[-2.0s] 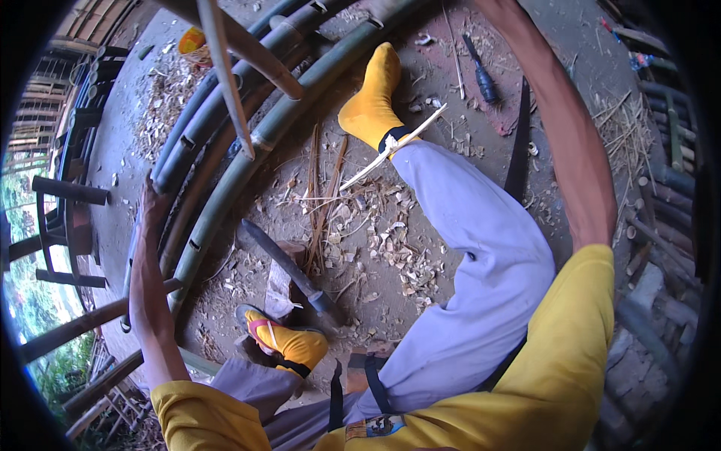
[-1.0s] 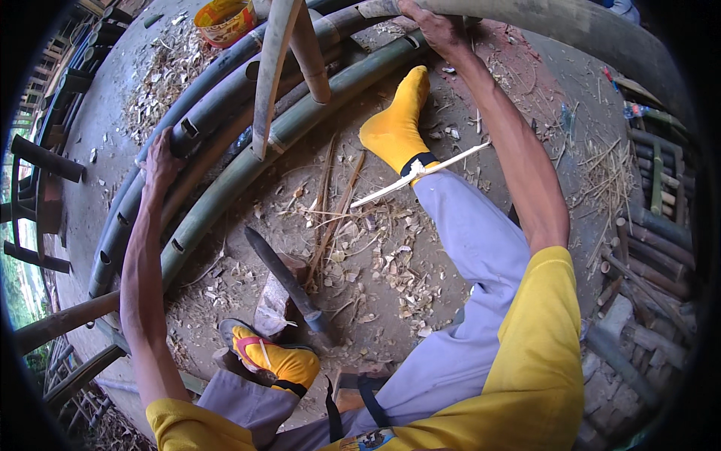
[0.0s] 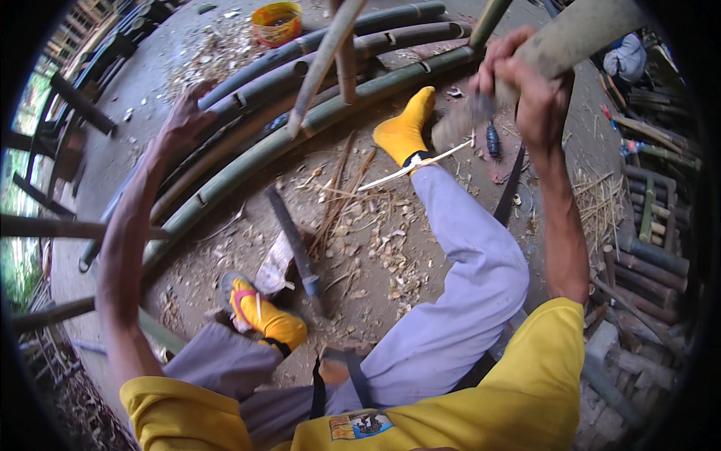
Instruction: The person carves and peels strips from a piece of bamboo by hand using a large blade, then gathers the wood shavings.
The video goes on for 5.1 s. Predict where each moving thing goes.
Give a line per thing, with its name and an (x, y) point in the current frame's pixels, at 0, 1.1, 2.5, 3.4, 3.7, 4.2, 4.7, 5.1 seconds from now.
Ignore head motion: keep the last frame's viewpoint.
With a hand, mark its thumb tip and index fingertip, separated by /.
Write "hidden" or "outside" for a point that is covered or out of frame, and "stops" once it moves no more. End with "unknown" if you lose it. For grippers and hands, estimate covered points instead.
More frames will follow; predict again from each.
large machete with grey handle: (295, 246) (282, 253) (251, 256) (279, 242) (264, 238) (249, 229) (259, 223) (267, 244)
long curved split bamboo slat: (546, 54) (126, 334) (152, 340) (165, 324) (180, 343) (169, 337) (179, 342) (189, 350)
left hand: (211, 116)/(212, 81) (114, 320)/(119, 322) (158, 323)/(156, 325) (203, 305)/(180, 295) (208, 324)/(187, 324) (187, 317)/(173, 325) (198, 336)/(178, 330) (203, 347)/(191, 349)
right hand: (501, 61)/(493, 71) (312, 299)/(320, 274) (293, 291)/(307, 276) (303, 282)/(315, 264) (292, 283)/(301, 269) (283, 287)/(294, 264) (285, 283)/(298, 269) (304, 288)/(312, 273)

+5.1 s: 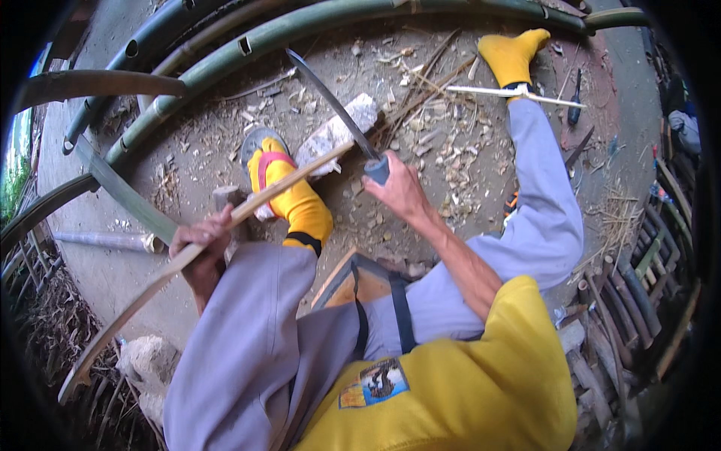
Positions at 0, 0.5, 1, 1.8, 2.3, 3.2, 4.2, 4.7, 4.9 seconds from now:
large machete with grey handle: (340, 113) (352, 106) (328, 117) (352, 109) (353, 107) (348, 152) (299, 199) (253, 221) (351, 133)
long curved split bamboo slat: (203, 242) (216, 244) (205, 261) (236, 213) (265, 182) hidden outside (182, 421) (178, 396)
left hand: (222, 238)/(206, 241) (246, 245)/(241, 248) (222, 259)/(227, 252) (270, 157)/(270, 153) (154, 208)/(155, 199) unknown
right hand: (365, 177)/(380, 162) (376, 173)/(389, 159) (365, 173)/(373, 161) (372, 169)/(385, 154) (377, 167)/(391, 153) (386, 274)/(402, 234) (359, 284)/(391, 253) (308, 282)/(337, 242) (372, 180)/(388, 168)

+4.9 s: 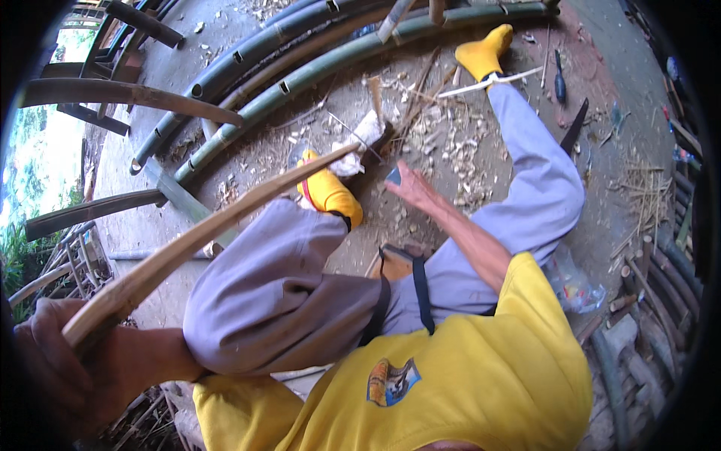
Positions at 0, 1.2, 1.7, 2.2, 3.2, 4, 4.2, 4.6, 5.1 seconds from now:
large machete with grey handle: (363, 144) (319, 146) (293, 169) (201, 282) (329, 142) (240, 205) (189, 253) (256, 183) (261, 170)
long curved split bamboo slat: (208, 231) hidden hidden (219, 254) (201, 262) (150, 307) (143, 339) (140, 337) (154, 301)
right hand: (385, 178)/(397, 169) (359, 193)/(367, 173) (354, 200)/(362, 184) (313, 290)/(311, 246) (361, 192)/(374, 176) (324, 295)/(326, 242) (309, 326)/(308, 278) (320, 271)/(332, 227) (330, 249)/(349, 211)

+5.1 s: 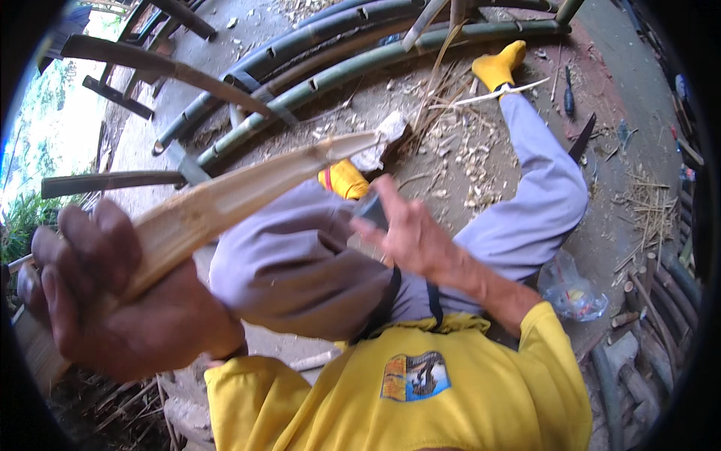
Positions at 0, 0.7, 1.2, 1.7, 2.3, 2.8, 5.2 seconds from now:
large machete with grey handle: (306, 142) (300, 138) (356, 124) (371, 125) (360, 79) (346, 92) (374, 144)
long curved split bamboo slat: (208, 209) (219, 166) (225, 126) (238, 65) (277, 53) (270, 55) hidden
left hand: (63, 299)/(75, 321) (52, 204)/(57, 187) (28, 140)/(38, 130) (76, 82)/(85, 80) (303, 232)/(306, 224) (310, 242)/(315, 232) unknown
right hand: (360, 222)/(381, 191) (354, 210)/(375, 182) (379, 181)/(395, 167) (384, 175)/(400, 168) (382, 155)/(397, 139) (376, 163)/(389, 156) (383, 175)/(397, 167)

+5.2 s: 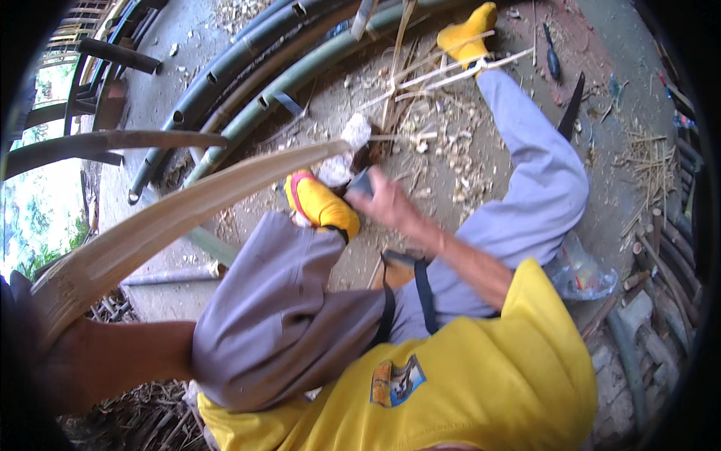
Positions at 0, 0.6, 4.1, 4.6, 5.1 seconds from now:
large machete with grey handle: (332, 163) (345, 146) (327, 159) (354, 147) (359, 155)
right hand: (349, 198)/(365, 181) (357, 192)/(372, 184) (350, 206)/(366, 194) (371, 184)/(387, 176) (372, 186)/(386, 174)

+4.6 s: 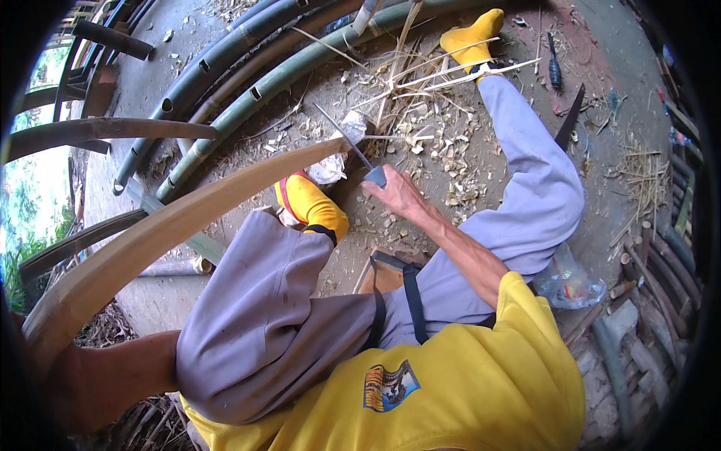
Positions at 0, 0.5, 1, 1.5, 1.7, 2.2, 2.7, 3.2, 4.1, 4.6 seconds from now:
long curved split bamboo slat: hidden (177, 210) (185, 192) (183, 194) (178, 196) (123, 198) (115, 184) (152, 165) outside outside
right hand: (365, 182)/(381, 175) (365, 184)/(380, 172) (370, 184)/(385, 177) (370, 182)/(383, 179) (368, 183)/(383, 180) (372, 181)/(385, 172) (374, 181)/(386, 171) (275, 203)/(274, 149) (370, 14)/(387, 5) outside

